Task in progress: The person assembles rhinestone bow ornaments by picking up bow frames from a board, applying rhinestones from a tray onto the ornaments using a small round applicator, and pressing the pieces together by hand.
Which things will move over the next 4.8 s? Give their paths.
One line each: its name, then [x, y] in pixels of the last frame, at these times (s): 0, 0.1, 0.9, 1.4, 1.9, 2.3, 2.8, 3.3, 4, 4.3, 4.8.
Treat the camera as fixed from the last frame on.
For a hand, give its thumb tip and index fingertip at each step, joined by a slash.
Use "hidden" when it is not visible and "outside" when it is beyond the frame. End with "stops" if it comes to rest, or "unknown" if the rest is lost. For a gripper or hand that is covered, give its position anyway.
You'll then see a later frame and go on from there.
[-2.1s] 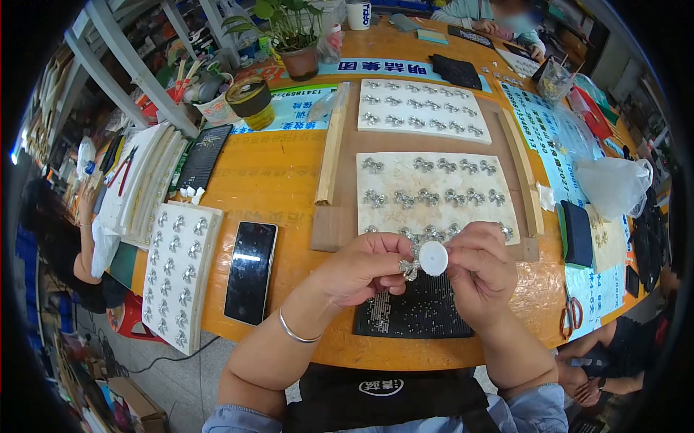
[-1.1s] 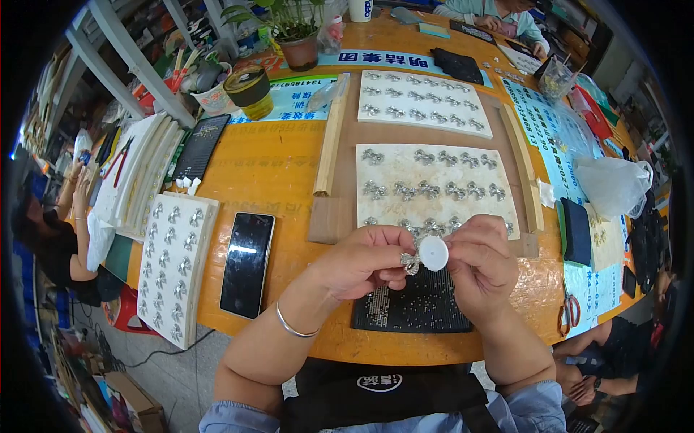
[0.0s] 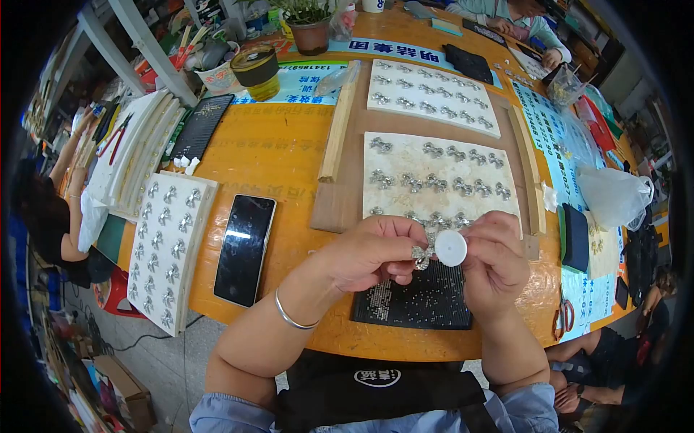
white round-topped applicator: [450, 248] [451, 247] [446, 247] [443, 248] [473, 238] [475, 236] [476, 238] [476, 233] [460, 259] [457, 255] [460, 242]
silver bow ornament: [423, 254] [422, 254] [422, 258] [421, 259] [442, 247] [443, 249] [441, 246] [439, 245] [431, 251] [428, 247] [433, 244]
right hand: [453, 246]/[459, 246] [455, 246]/[459, 246] [453, 248]/[457, 246] [453, 246]/[455, 244] [490, 242]/[479, 242] [490, 245]/[481, 247] [496, 249]/[486, 246] [493, 237]/[491, 231] [463, 256]/[465, 255] [460, 254]/[463, 252] [468, 247]/[470, 234]

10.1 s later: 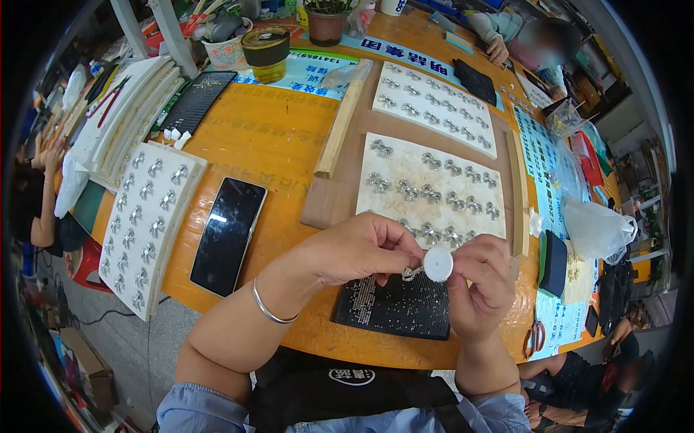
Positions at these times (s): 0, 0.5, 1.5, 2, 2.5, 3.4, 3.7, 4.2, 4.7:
white round-topped applicator: [438, 264] [438, 264] [455, 266] [451, 266] [449, 266] [447, 263] [447, 263] [446, 263] [478, 260]
silver bow ornament: [412, 272] [412, 270] [413, 248] [413, 246] [412, 240] [412, 229] [412, 233] [413, 236] [384, 179]
left hand: [412, 263]/[420, 262] [411, 262]/[419, 260] [408, 245]/[419, 240] [410, 241]/[416, 240] [409, 235]/[412, 234] [407, 226]/[413, 221] [407, 228]/[416, 221] [407, 229]/[416, 222] [376, 179]/[378, 170]
right hand: [444, 266]/[450, 265] [445, 266]/[450, 264] [455, 266]/[464, 266] [452, 268]/[461, 266] [450, 268]/[459, 266] [448, 266]/[456, 262] [450, 265]/[458, 262] [451, 265]/[459, 263] [490, 268]/[499, 264]

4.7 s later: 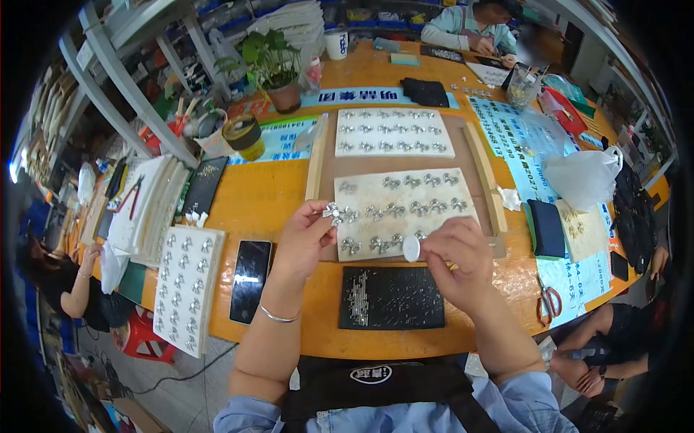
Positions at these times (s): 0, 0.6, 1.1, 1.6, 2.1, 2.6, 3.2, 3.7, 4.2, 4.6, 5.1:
white round-topped applicator: [411, 249] [428, 275] [430, 274] [427, 275] [425, 276] stops
silver bow ornament: [335, 213] [373, 183] stops
left hand: [333, 215]/[334, 208] [370, 184]/[368, 179] [366, 186]/[365, 177] [352, 172]/[354, 172] [358, 176]/[361, 171] [353, 175]/[356, 171] [364, 180]/[370, 176] [367, 183]/[369, 181] [371, 182]/[370, 181] [373, 182]/[371, 179] [350, 160]/[349, 160]
right hand: [429, 252]/[426, 246] [444, 275]/[441, 271] [445, 277]/[442, 266] [443, 278]/[439, 266] [439, 279]/[435, 267] stops

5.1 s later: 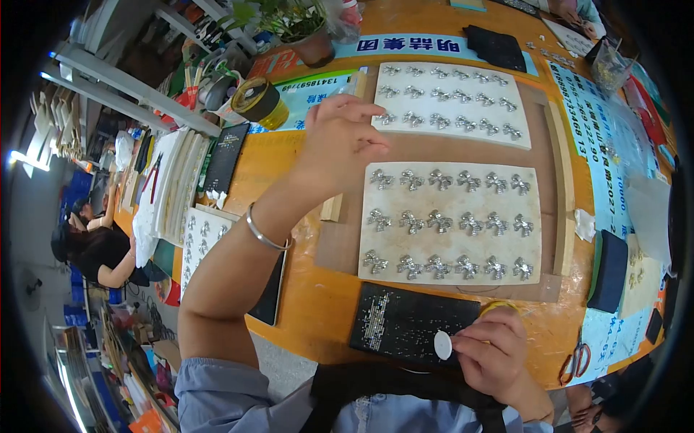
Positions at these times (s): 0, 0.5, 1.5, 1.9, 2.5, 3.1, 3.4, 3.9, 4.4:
left hand: [381, 152]/[380, 149] [350, 181]/[361, 163] [365, 190]/[369, 160] [367, 192]/[371, 165] [366, 192]/[370, 166] [367, 190]/[370, 169] [367, 189]/[368, 170] [370, 180]/[373, 169] [375, 182]/[382, 171]

